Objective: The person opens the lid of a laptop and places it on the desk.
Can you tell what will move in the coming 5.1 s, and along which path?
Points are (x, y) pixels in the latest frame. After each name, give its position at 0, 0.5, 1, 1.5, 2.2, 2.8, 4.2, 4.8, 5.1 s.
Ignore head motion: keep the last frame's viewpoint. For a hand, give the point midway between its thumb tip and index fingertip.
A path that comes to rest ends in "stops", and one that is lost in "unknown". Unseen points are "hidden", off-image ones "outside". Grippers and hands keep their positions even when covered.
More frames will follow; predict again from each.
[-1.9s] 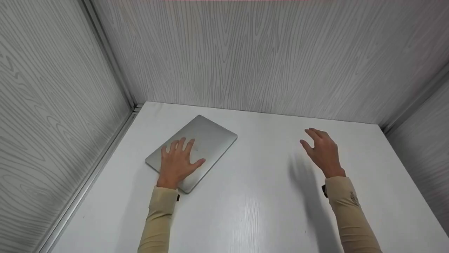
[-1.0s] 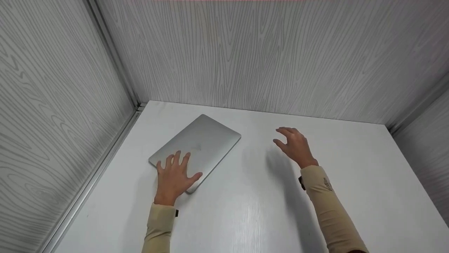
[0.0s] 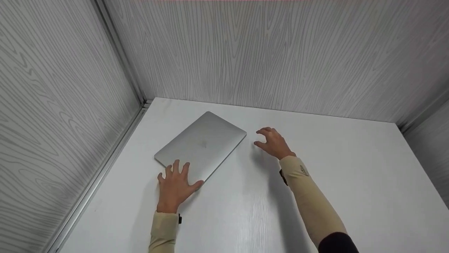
silver laptop: (201, 148) (201, 148) (201, 148) (202, 146) (203, 146) (202, 146) (211, 148) (213, 148) (216, 148)
left hand: (192, 170) (193, 173) (196, 174) (195, 174) (196, 176) (195, 174) (200, 171) stops
right hand: (252, 135) (243, 137) (235, 139) (231, 140) (229, 140) (229, 140) (238, 148) stops

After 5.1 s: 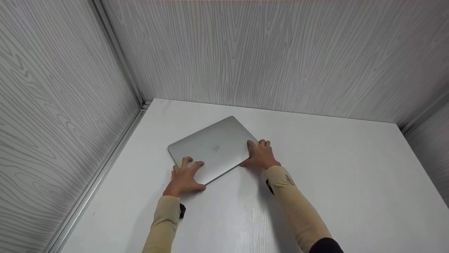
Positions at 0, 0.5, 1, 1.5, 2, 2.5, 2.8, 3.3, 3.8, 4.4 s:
silver laptop: (215, 150) (221, 150) (225, 150) (232, 150) (237, 150) (243, 151) (245, 151) (249, 152) (254, 153) (258, 154)
left hand: (202, 172) (207, 171) (209, 170) (215, 170) (220, 169) (223, 169) (226, 169) (228, 169) (232, 169) (236, 169)
right hand: (241, 150) (248, 151) (251, 153) (259, 155) (263, 157) (270, 159) (272, 160) (277, 162) (281, 164) (288, 167)

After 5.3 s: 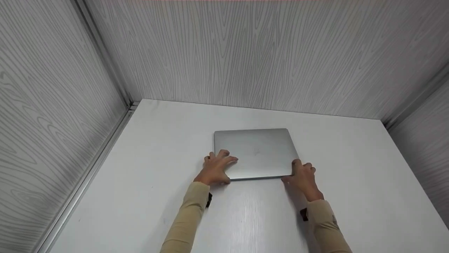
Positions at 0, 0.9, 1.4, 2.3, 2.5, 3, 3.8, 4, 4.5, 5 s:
left hand: (231, 167) (226, 167) (226, 167) (226, 164) (227, 164) (227, 163) (228, 163) (227, 164) (228, 163) (219, 163)
right hand: (286, 168) (284, 165) (284, 165) (285, 171) (285, 172) (285, 173) (285, 172) (285, 174) (285, 172) (270, 169)

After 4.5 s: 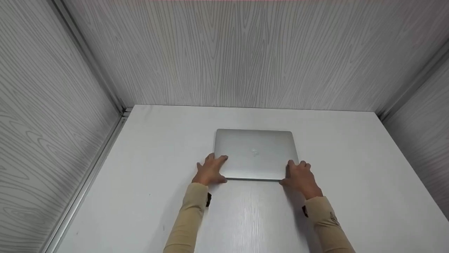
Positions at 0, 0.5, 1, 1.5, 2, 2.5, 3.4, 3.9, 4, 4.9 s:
left hand: (224, 165) (216, 165) (213, 173) (213, 174) (213, 173) (213, 173) (214, 180) (232, 195) (234, 195) (238, 199)
right hand: (282, 171) (267, 169) (255, 168) stops

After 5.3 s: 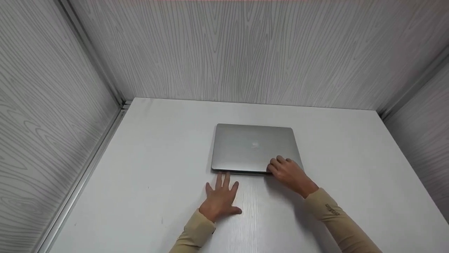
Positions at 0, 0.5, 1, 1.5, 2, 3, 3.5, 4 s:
right hand: (269, 163) (283, 165) (295, 164) (297, 164) (299, 161) (300, 155) stops

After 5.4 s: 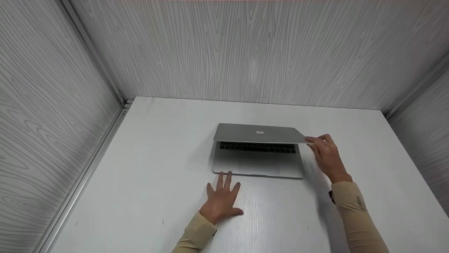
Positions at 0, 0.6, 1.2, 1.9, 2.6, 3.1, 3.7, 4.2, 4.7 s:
silver laptop: (258, 149) (258, 148) (258, 148) (258, 149) (258, 148) (258, 144) (259, 142) (258, 140) (259, 137)
right hand: (304, 138) (304, 136) (305, 133) (305, 130) (306, 122) (307, 117) (307, 110) (307, 104) (305, 99)

